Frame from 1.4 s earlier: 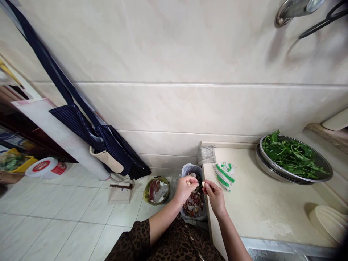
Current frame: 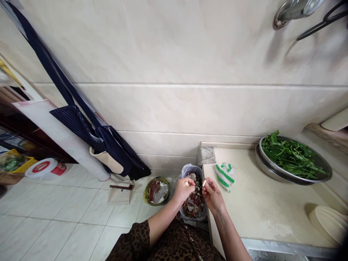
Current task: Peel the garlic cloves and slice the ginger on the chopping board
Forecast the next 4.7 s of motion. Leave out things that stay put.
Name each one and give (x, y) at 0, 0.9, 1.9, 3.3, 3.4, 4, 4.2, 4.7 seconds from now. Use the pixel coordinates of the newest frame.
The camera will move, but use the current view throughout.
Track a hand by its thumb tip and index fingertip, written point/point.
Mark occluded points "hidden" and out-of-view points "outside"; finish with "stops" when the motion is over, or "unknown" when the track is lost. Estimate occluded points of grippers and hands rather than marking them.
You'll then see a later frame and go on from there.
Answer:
garlic cloves: (203, 183) (200, 186) (200, 187) (202, 185) (201, 184) (198, 185) (196, 185) (203, 182)
right hand: (205, 184)/(207, 180) (203, 185)/(202, 184) (201, 186)/(201, 184) (205, 186)/(204, 183) (203, 187)/(203, 184) (201, 187)/(199, 187) (200, 187)/(198, 187) (205, 183)/(206, 182)

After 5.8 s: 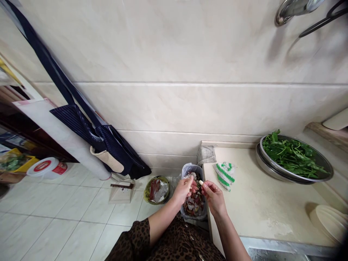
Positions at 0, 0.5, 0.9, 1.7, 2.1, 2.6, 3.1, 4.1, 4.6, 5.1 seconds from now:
garlic cloves: (201, 183) (199, 184) (198, 184) (202, 179) (204, 181) (189, 186) (188, 190) (187, 195) (184, 192) (185, 190)
left hand: (195, 177)/(197, 185) (200, 184)/(197, 183) (199, 185)/(196, 185) (197, 190)/(196, 189) (197, 180)/(198, 182) (191, 176)/(192, 181) (193, 183)/(194, 182) (194, 186)/(196, 185) (190, 184)/(193, 183) (189, 182)/(192, 180)
right hand: (204, 185)/(204, 185) (200, 186)/(200, 185) (200, 186)/(199, 186) (204, 183)/(205, 182) (206, 184)/(205, 182) (201, 182)/(202, 185) (198, 181)/(197, 183) (198, 180)/(194, 181) (195, 184)/(190, 187) (197, 183)/(193, 182)

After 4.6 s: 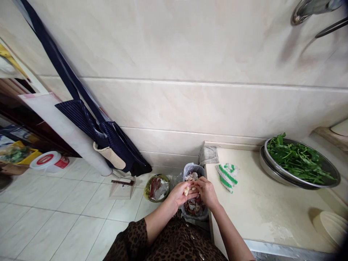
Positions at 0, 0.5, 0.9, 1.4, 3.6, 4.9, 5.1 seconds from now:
garlic cloves: (186, 191) (187, 189) (185, 189) (186, 191) (204, 197) (224, 257) outside
left hand: (193, 183)/(195, 183) (191, 182)/(194, 180) (191, 181)/(194, 180) (191, 181)/(194, 180) (203, 178)/(210, 177) (194, 205)/(192, 202) (191, 200)/(190, 204)
right hand: (197, 184)/(192, 187) (200, 183)/(195, 182) (200, 182)/(197, 181) (201, 182)/(198, 179) (216, 186)/(208, 184) (230, 229)/(227, 226) (233, 236)/(230, 233)

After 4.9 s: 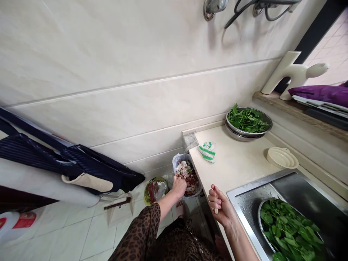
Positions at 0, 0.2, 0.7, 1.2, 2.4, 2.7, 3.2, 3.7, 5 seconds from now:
garlic cloves: (216, 209) (219, 214) (209, 205) (185, 175) (193, 183) (191, 181) (201, 179) (195, 176) hidden
left hand: (189, 187)/(187, 185) (187, 185)/(187, 188) (187, 181)/(187, 183) (178, 174)/(180, 177) (186, 178)/(187, 176) (185, 176)/(186, 177) (184, 173)/(186, 172) (188, 170)/(188, 172) unknown
right hand: (215, 188)/(214, 187) (218, 192)/(217, 191) (205, 187)/(204, 187) (179, 171)/(182, 174) (191, 171)/(193, 170) (189, 171)/(190, 170) (198, 169)/(200, 168) (194, 167)/(194, 164) unknown

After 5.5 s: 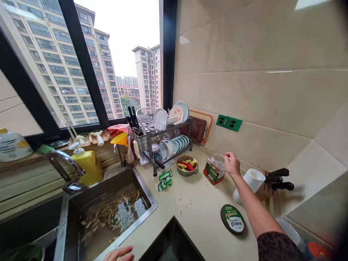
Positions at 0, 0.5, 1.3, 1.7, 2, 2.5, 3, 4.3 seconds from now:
garlic cloves: (227, 159) (221, 161) (214, 165) stops
round basket of ginger: (187, 166) (187, 166) (187, 166) (187, 165) (187, 174) stops
red chili pepper: (187, 165) (187, 165) (187, 165) (187, 165) (188, 177) (194, 172) (185, 175) (173, 162)
right hand: (224, 156)/(223, 156) (214, 155)/(214, 159) (188, 194)/(187, 192) (193, 181)/(192, 180) (192, 174)/(193, 174) (193, 170)/(194, 172) (202, 167)/(198, 172) (169, 151)/(167, 155)

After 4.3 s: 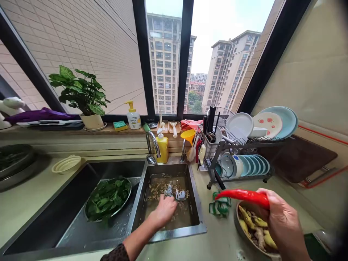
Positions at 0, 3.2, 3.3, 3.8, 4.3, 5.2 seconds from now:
red chili pepper: (245, 196) (241, 223) (268, 237) outside (306, 248) (323, 239)
left hand: (181, 205)/(178, 208) (254, 228)/(254, 237) (289, 246)/(282, 254) outside outside/(336, 252) outside

